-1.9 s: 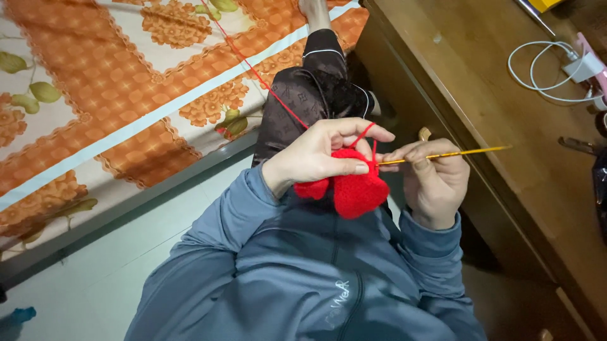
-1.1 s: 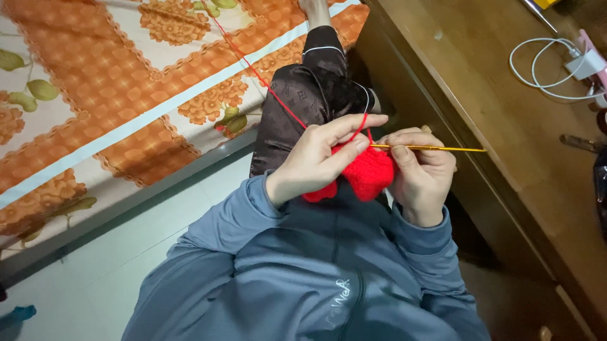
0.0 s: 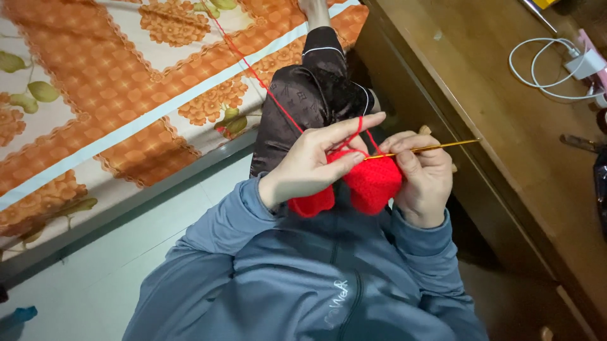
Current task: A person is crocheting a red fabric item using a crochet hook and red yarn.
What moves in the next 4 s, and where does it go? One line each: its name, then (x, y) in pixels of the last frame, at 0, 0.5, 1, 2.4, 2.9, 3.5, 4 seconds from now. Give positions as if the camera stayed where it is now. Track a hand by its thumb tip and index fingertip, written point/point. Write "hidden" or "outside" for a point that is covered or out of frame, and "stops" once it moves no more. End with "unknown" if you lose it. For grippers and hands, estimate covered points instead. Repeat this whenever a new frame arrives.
gold crochet hook: (422, 149) (441, 152) (447, 173) (427, 166) (421, 150) (440, 167) (449, 175)
red yarn strand: (258, 78) (257, 79) (257, 80) (259, 71) (266, 69) (266, 69) (260, 69)
left hand: (364, 156)/(380, 117) (360, 156)/(376, 118) (362, 154)/(376, 119) (370, 145)/(382, 129) (373, 151)/(379, 123) (378, 157)/(379, 97) (368, 164)/(385, 113)
right hand: (401, 151)/(396, 150) (409, 152)/(410, 151) (399, 159)/(401, 161) (401, 156)/(398, 150) (416, 148)/(404, 145) (401, 160)/(398, 154) (419, 170)/(404, 169)

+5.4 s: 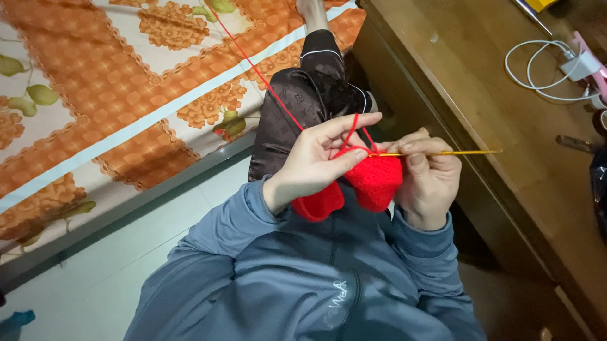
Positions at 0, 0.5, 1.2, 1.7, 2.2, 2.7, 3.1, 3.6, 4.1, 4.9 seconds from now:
gold crochet hook: (436, 153) (437, 150) (450, 161) (425, 190) (418, 195) (443, 170) (433, 167) (424, 150) (429, 170) (451, 170)
left hand: (366, 153)/(375, 116) (367, 154)/(376, 119) (364, 153)/(373, 118) (370, 151)/(376, 115) (371, 147)/(374, 116) (368, 145)/(376, 125) (370, 148)/(383, 129) (371, 154)/(378, 138) (382, 161)/(379, 108) (369, 165)/(389, 121)
right hand: (412, 152)/(404, 152) (411, 150)/(410, 144) (415, 154)/(411, 152) (389, 159)/(386, 161) (394, 177)/(391, 178) (425, 161)/(418, 163) (410, 158)/(406, 150) (420, 147)/(408, 139) (405, 164)/(399, 155) (422, 167)/(409, 165)

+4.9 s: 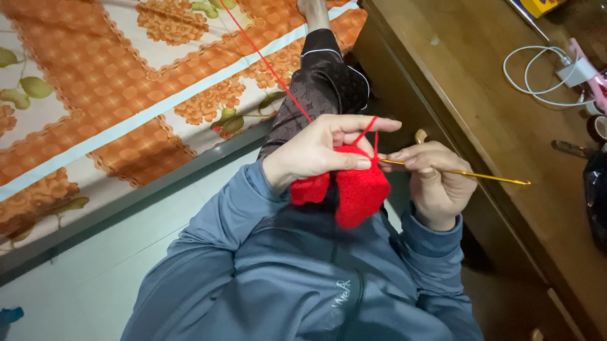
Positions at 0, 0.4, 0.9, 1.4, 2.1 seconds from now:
gold crochet hook: (453, 171) (437, 146) (409, 133) (397, 124) (374, 122)
red crocheted fabric piece: (351, 185) (353, 175) (355, 165) (358, 159) (337, 148)
red yarn strand: (269, 67) (267, 68) (259, 66) (255, 68) (239, 63)
left hand: (372, 164)/(392, 121) (376, 158)/(395, 116) (358, 138)/(371, 104) (348, 133)/(355, 101) (331, 117)/(344, 93)
right hand: (424, 168)/(410, 165) (427, 144)/(410, 149) (374, 159)/(379, 138) (393, 148)/(409, 142) (380, 141)/(385, 138)

